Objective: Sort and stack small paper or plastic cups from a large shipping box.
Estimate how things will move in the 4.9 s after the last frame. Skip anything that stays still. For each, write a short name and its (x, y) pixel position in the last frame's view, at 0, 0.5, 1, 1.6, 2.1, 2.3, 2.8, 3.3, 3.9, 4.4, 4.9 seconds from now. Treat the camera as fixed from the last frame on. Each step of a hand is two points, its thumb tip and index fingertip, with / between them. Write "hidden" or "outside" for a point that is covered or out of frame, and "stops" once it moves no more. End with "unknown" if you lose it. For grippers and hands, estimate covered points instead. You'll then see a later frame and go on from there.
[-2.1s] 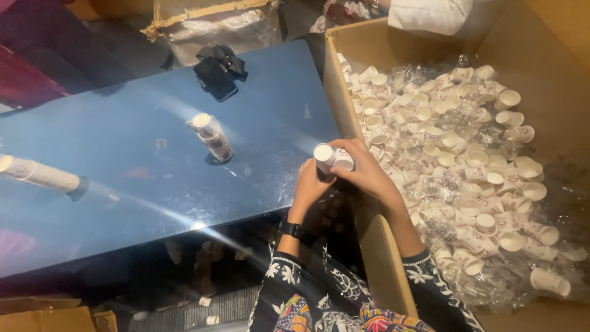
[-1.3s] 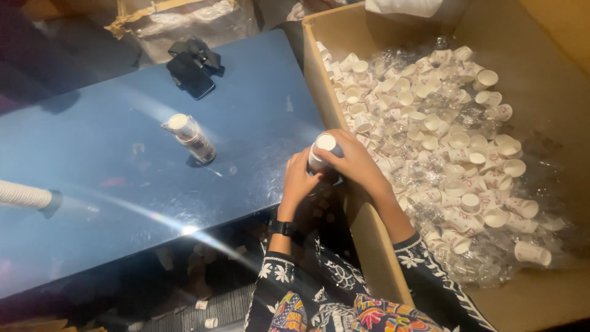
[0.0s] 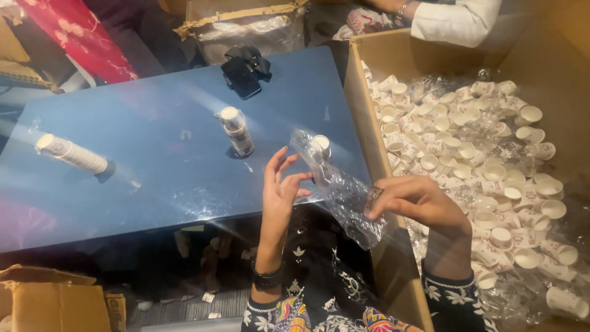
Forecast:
tall stack of paper cups: (319, 150) (319, 150) (319, 150) (319, 150) (319, 150) (321, 159) (319, 167) (304, 199) (411, 171) (369, 211) (301, 172)
clear plastic sleeve: (338, 189) (321, 189) (326, 166) (310, 246) (305, 149) (328, 146) (323, 163) (310, 203) (425, 164) (391, 193) (317, 158)
left hand: (297, 176)/(283, 149) (276, 173)/(276, 167) (280, 178)/(276, 172) (342, 198)/(350, 194) (313, 151)/(319, 154) (314, 150)/(318, 157) (309, 158)/(310, 161) (300, 158)/(305, 159) (297, 183)/(293, 165) (278, 183)/(283, 180) (318, 187)/(300, 158)
right hand: (386, 206)/(373, 214) (390, 181)/(367, 159) (379, 169)/(389, 145) (357, 200)/(349, 196) (344, 144)/(337, 140) (341, 142)/(338, 139) (338, 165)/(333, 164) (336, 172)/(329, 171) (446, 128)/(441, 123) (376, 163)/(375, 150) (346, 178)/(329, 164)

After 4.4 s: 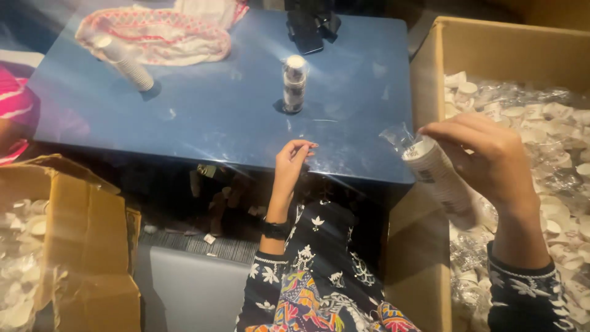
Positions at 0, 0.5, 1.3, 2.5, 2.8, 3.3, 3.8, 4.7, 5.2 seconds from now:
tall stack of paper cups: (441, 182) (362, 127) (358, 129) (359, 131) (337, 158) (256, 106) (264, 93) stops
clear plastic sleeve: (437, 178) (361, 125) (359, 128) (358, 132) (336, 158) (255, 107) (264, 93) stops
left hand: (307, 146)/(312, 143) (353, 156)/(340, 123) (364, 134)/(368, 117) (341, 161)/(323, 129) (348, 166)/(340, 141) (266, 119)/(249, 112) (263, 125)/(231, 107) (257, 130)/(243, 114) (254, 132)/(244, 116)
right hand: (430, 142)/(433, 128) (387, 152)/(375, 133) (368, 160)/(360, 132) (377, 129)/(374, 126) (353, 149)/(342, 155) (428, 163)/(420, 153) (424, 182)/(432, 181) (425, 199)/(439, 190) (477, 148)/(499, 134)

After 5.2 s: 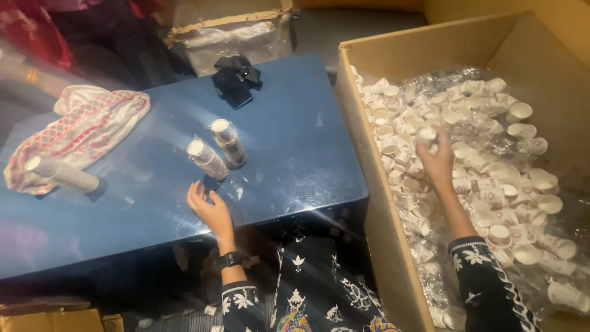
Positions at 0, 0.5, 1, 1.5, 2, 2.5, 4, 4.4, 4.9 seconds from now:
short stack of paper cups: (427, 137) (481, 104) (325, 174) (304, 170) (304, 166) (308, 166) (311, 177) stops
white printed paper cup: hidden hidden hidden hidden (395, 173) (385, 131) (310, 167) hidden hidden
left hand: (212, 192)/(197, 181) (207, 197)/(195, 182) (339, 193)/(310, 163) (317, 174)/(303, 162) (315, 167)/(300, 157) (321, 170)/(305, 158) (319, 183)/(308, 158) (320, 186)/(316, 160) (321, 179)/(311, 164)
right hand: (418, 143)/(432, 126) (474, 109)/(503, 109) (333, 179)/(336, 171) (399, 126)/(406, 116) (390, 184)/(391, 168) (375, 134)/(382, 119) (321, 192)/(311, 158) (325, 197)/(310, 168) (429, 147)/(426, 141)

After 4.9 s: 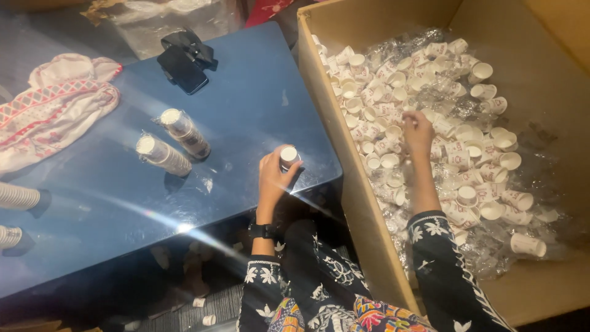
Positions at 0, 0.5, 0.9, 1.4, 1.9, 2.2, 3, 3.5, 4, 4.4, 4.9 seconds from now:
short stack of paper cups: (288, 159) (288, 157) (286, 156) (290, 157) (288, 161) (287, 160) (292, 149) (304, 164) (297, 158) stops
white printed paper cup: hidden hidden hidden (386, 107) (287, 154) (288, 153) hidden hidden hidden hidden hidden
white printed paper cup: hidden hidden hidden hidden hidden hidden (389, 112) (309, 157) hidden hidden hidden
left hand: (302, 162)/(289, 147) (303, 160)/(291, 146) (301, 159)/(290, 145) (304, 161)/(291, 147) (293, 164)/(288, 144) (297, 162)/(285, 141) (304, 156)/(290, 138) (312, 172)/(309, 148) (307, 167)/(298, 146) stops
right hand: (407, 119)/(403, 113) (379, 156)/(378, 137) (378, 148)/(380, 134) (382, 110)/(392, 86) (295, 161)/(275, 141) (305, 161)/(282, 132) (383, 118)/(394, 110) (315, 170)/(305, 160) (364, 141)/(363, 124) (361, 156)/(364, 144) (361, 124)/(358, 121)

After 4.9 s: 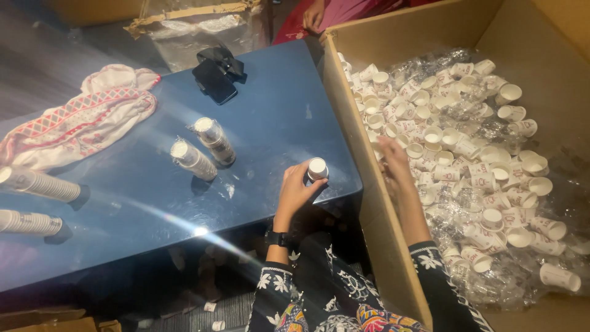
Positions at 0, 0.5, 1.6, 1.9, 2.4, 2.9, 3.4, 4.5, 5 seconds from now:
short stack of paper cups: (316, 172) (310, 173) (311, 164) (312, 167) (310, 166) (307, 163) (306, 166) (303, 164) (300, 161)
white printed paper cup: (380, 151) (313, 166) hidden hidden hidden hidden hidden hidden hidden
white printed paper cup: hidden hidden hidden hidden hidden (461, 135) (463, 87) hidden hidden
left hand: (326, 182)/(315, 161) (316, 184)/(310, 160) (323, 175)/(310, 157) (323, 176)/(311, 158) (321, 176)/(308, 157) (320, 172)/(306, 151) (318, 176)/(305, 155) (315, 171)/(302, 153) (312, 167)/(303, 154)
right hand: (379, 141)/(375, 139) (333, 185)/(312, 176) (430, 173)/(443, 160) (428, 168)/(447, 154) (419, 166)/(430, 154) (463, 129)/(471, 116) (461, 93)/(472, 71) (399, 187)/(391, 182) (388, 180)/(383, 185)

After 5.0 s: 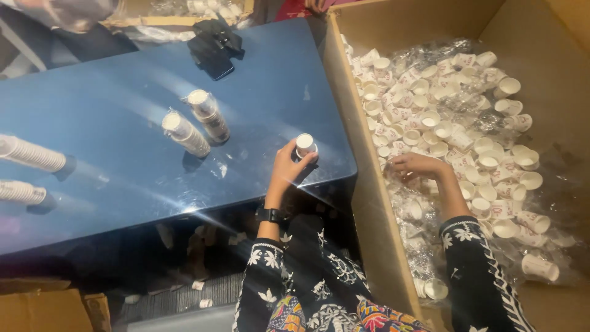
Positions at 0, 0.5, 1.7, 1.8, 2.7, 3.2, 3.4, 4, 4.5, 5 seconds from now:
white printed paper cup: hidden hidden hidden hidden hidden hidden hidden (436, 85) (465, 68) (433, 71)
right hand: (389, 172)/(384, 177) (381, 173)/(377, 171) (322, 136)/(311, 119) (321, 137)/(307, 119) (407, 116)/(404, 116) (394, 145)/(400, 142) (388, 154)/(399, 151) (422, 83)/(430, 79) (450, 84)/(465, 55) (422, 87)/(455, 77)

